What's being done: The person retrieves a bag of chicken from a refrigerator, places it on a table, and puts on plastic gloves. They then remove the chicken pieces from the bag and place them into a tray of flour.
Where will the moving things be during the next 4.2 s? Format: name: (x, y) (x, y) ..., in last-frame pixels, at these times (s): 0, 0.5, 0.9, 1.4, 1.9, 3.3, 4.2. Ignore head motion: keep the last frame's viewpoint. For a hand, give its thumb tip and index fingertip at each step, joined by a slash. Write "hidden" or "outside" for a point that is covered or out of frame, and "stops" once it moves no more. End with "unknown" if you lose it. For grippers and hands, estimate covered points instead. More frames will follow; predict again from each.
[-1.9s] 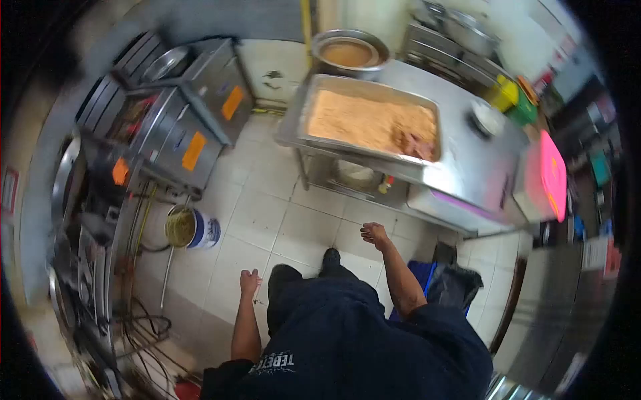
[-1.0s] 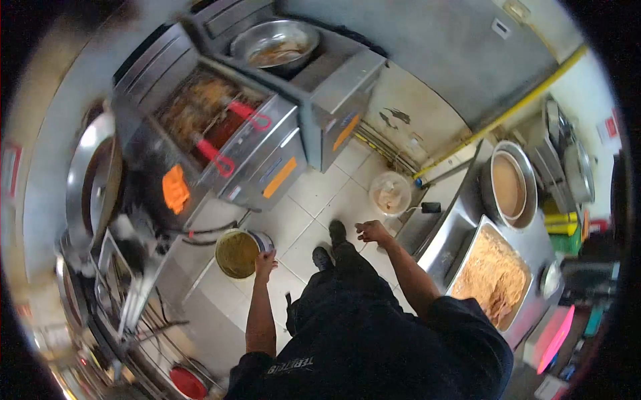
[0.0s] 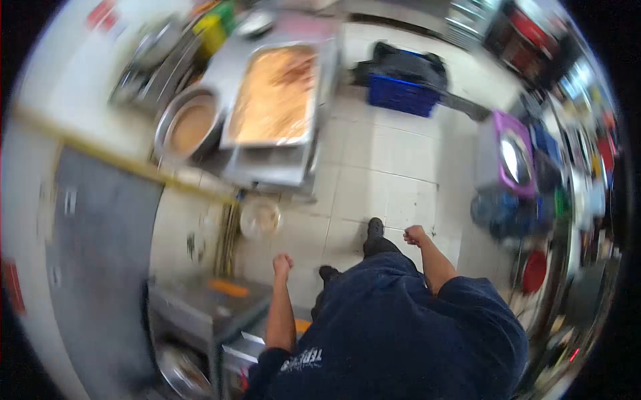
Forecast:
left hand: (285, 252)/(290, 259) (375, 175)/(373, 181) (422, 82)/(418, 89) (488, 55)/(484, 54) (485, 41)/(483, 42) (565, 106)/(563, 106) (605, 171)/(604, 171)
right hand: (401, 233)/(401, 234) (476, 209)/(474, 211) (499, 122)/(497, 122) (530, 112)/(528, 112) (546, 72)/(544, 72) (571, 118)/(570, 118) (602, 184)/(600, 185)

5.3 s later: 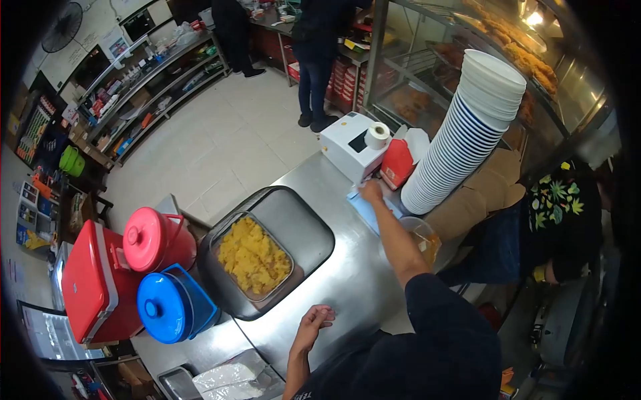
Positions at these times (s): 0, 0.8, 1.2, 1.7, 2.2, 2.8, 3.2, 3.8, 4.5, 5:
light blue glove box: (373, 207) (373, 207) (355, 213) (317, 303) (299, 324) (331, 336) (327, 337) (330, 331) (328, 318) (315, 306)
clear plastic glove: hidden (337, 292) (320, 312) hidden hidden hidden hidden hidden hidden hidden
clear plastic glove: hidden hidden hidden hidden hidden hidden hidden hidden (350, 302) (352, 336)
left hand: (325, 310)/(331, 310) (329, 296)/(328, 288) (308, 296)/(313, 306) (326, 336)/(304, 285) (303, 330)/(286, 311) (332, 341)/(323, 322) (327, 342)/(314, 322) (328, 338)/(318, 318) (331, 320)/(311, 312) (350, 337)/(343, 320)
right hand: (355, 189)/(366, 186) (343, 257)/(341, 250) (340, 225)/(347, 186) (324, 337)/(320, 271) (346, 352)/(331, 343) (337, 342)/(329, 335) (330, 342)/(329, 334) (344, 318)/(342, 310) (356, 301)/(357, 295) (348, 327)/(342, 318)

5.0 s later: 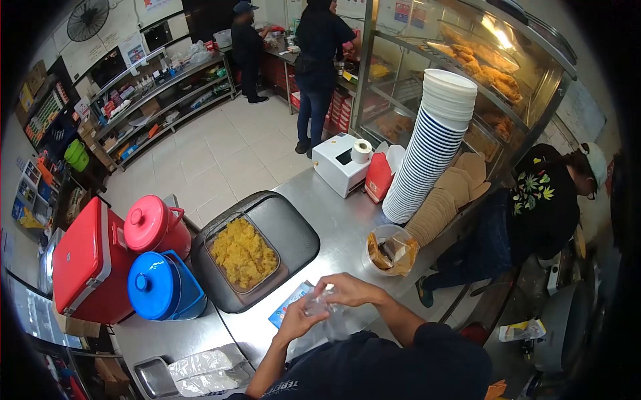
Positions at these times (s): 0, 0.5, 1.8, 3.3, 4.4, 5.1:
clear plastic glove: (329, 313) (320, 315) (232, 368) hidden hidden hidden
left hand: (326, 313)/(321, 299) (294, 320)/(296, 320) (214, 378)/(196, 370) unknown
right hand: (324, 301)/(320, 293) (321, 298)/(321, 289) (232, 367)/(233, 360) unknown

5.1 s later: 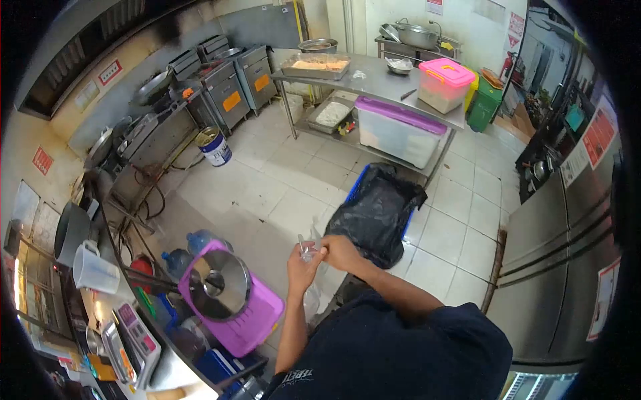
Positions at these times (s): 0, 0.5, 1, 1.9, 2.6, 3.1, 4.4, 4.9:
clear plastic glove: (312, 298) (235, 199) (209, 133) hidden hidden (226, 85) (322, 39) (271, 161)
clear plastic glove: (311, 246) (235, 159) (211, 117) (242, 63) (257, 70) (221, 103) (257, 66) (238, 197)
left hand: (322, 252)/(312, 248) (235, 168)/(231, 170) (211, 119)/(210, 120) (244, 62)/(245, 63) (242, 68)/(244, 69) (217, 92)/(217, 95) (326, 39)/(333, 29) (278, 115)/(328, 106)
right hand: (316, 255)/(326, 251) (235, 170)/(246, 164) (216, 116)/(218, 113) (239, 70)/(241, 68) (251, 79)/(256, 78) (234, 108)/(236, 108) (258, 63)/(234, 64) (263, 193)/(274, 207)

